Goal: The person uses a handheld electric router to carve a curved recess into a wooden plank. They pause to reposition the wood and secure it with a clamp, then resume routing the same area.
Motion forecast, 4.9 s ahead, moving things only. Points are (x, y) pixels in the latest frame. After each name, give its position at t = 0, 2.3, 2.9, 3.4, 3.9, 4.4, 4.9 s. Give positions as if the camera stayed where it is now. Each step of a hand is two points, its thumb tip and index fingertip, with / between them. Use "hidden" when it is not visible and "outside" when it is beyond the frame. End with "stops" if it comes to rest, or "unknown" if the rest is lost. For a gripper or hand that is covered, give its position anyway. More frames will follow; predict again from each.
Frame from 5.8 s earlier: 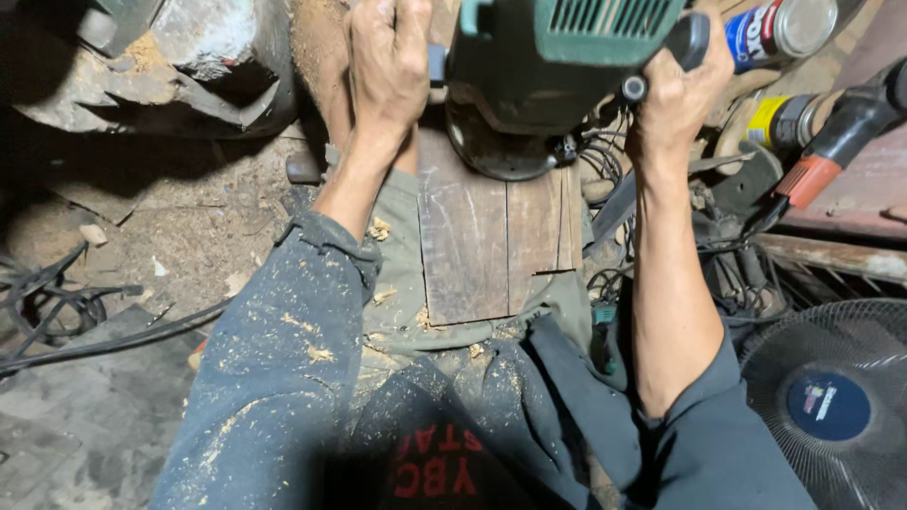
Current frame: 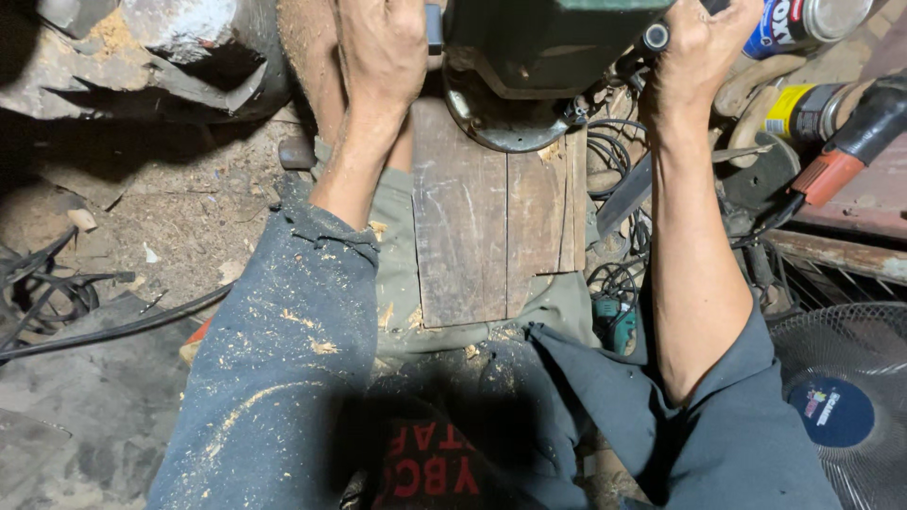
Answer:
green electric router: (541, 54) (543, 65) (539, 41) (555, 66) (579, 122) (601, 168) (613, 174)
right hand: outside (674, 17)/outside outside/(689, 3) (671, 28)/(674, 24) (679, 97)/(684, 104) (699, 143)/(701, 154) (700, 152)/(705, 156)

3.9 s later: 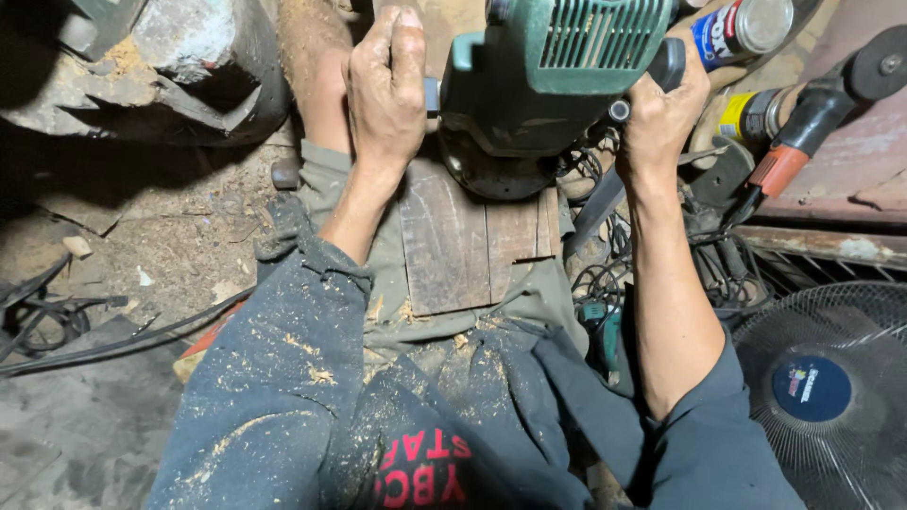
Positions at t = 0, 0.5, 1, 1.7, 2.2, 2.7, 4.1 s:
green electric router: (546, 85) (569, 127) (581, 131) (579, 133) (581, 131) (582, 136) (542, 93)
left hand: (406, 24)/(418, 39) (430, 68)/(437, 84) (438, 67)/(447, 95) (439, 75)/(445, 92) (439, 90)/(445, 110) (439, 81)/(443, 102) unknown
right hand: (637, 61)/(641, 67) (658, 101)/(661, 112) (659, 109)/(664, 113) (660, 119)/(658, 114) (661, 120)/(652, 115) (664, 119)/(657, 112) (646, 64)/(650, 49)

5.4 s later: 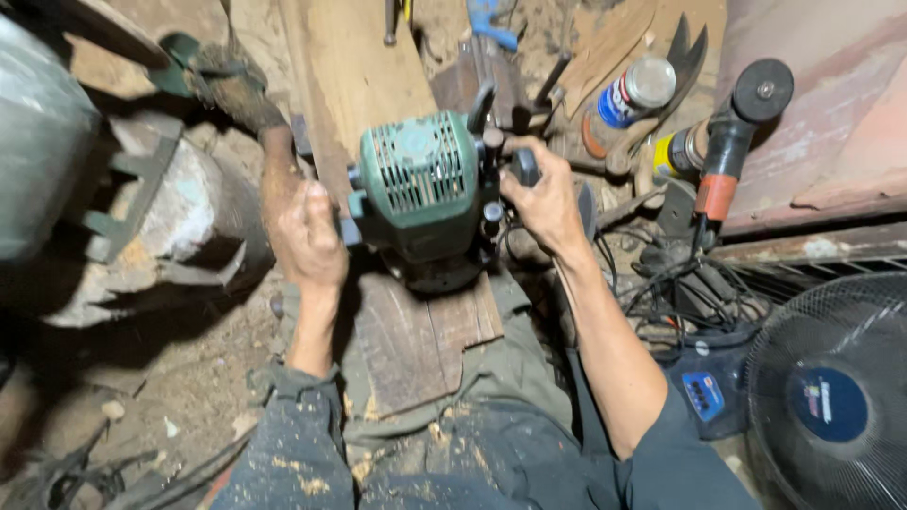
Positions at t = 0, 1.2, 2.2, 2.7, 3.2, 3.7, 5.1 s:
green electric router: (422, 191) (379, 171) (690, 169) (600, 254) (583, 262) (597, 261) (588, 256)
wooden plank with carved recess: (411, 305) (411, 305) (411, 305) (414, 226) (414, 223) (409, 218) (406, 216)
left hand: (312, 193)/(322, 218) (292, 161)/(301, 172) unknown
right hand: (502, 178)/(505, 157) (579, 230)/(581, 226) (675, 236)/(667, 221) (594, 305)/(592, 310) (589, 308)/(583, 310) (609, 301)/(600, 298) (512, 246)/(507, 235)

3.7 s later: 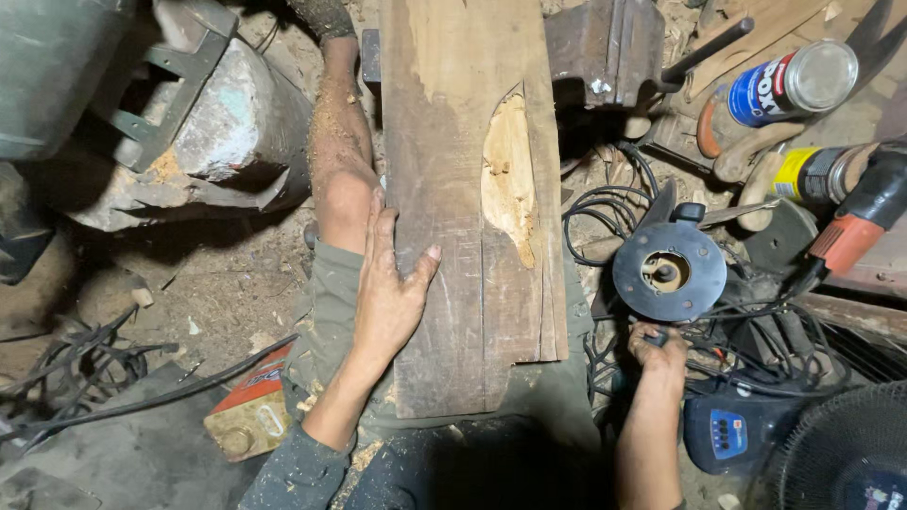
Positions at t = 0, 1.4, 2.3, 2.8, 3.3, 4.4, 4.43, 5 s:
green electric router: (669, 272) (643, 293) stops
wooden plank with carved recess: (472, 198) (467, 193) (451, 119) (445, 91) (465, 86) (447, 35) (448, 32) (458, 53)
left hand: (433, 251)/(391, 206) (415, 226)/(386, 206) (403, 132)/(379, 122) (401, 135)/(377, 124) (409, 103)/(367, 99) (420, 56)/(358, 33) (420, 55)/(358, 31) (425, 57)/(395, 61)
right hand: (669, 317)/(659, 311) (589, 265)/(585, 248) (539, 149)/(547, 133) (534, 143)/(547, 128) outside outside outside outside

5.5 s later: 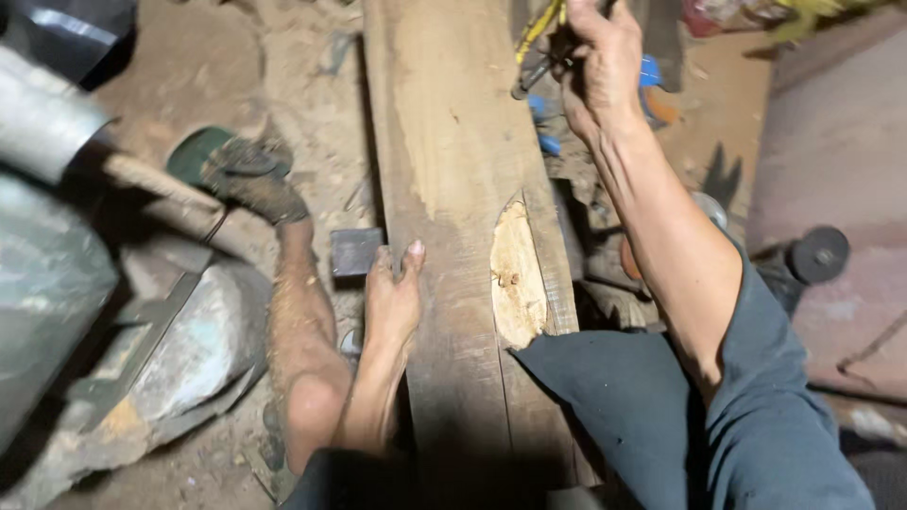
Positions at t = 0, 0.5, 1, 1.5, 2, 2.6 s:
wooden plank with carved recess: (468, 241) (511, 267) (506, 312) (543, 504) stops
yellow C-clamp: (546, 42) (633, 66) (718, 230) (482, 379) (503, 379) (532, 367)
left hand: (419, 240)/(388, 241) (471, 264)/(424, 257) (454, 272)/(411, 260) (474, 380)/(456, 322) (478, 368)/(470, 349) (497, 369)/(489, 362)
right hand: (577, 3)/(584, 9) (618, 75)/(624, 77) (825, 156)/(773, 133) (539, 374)/(539, 323) (564, 337)/(568, 309) (569, 316)/(581, 264)

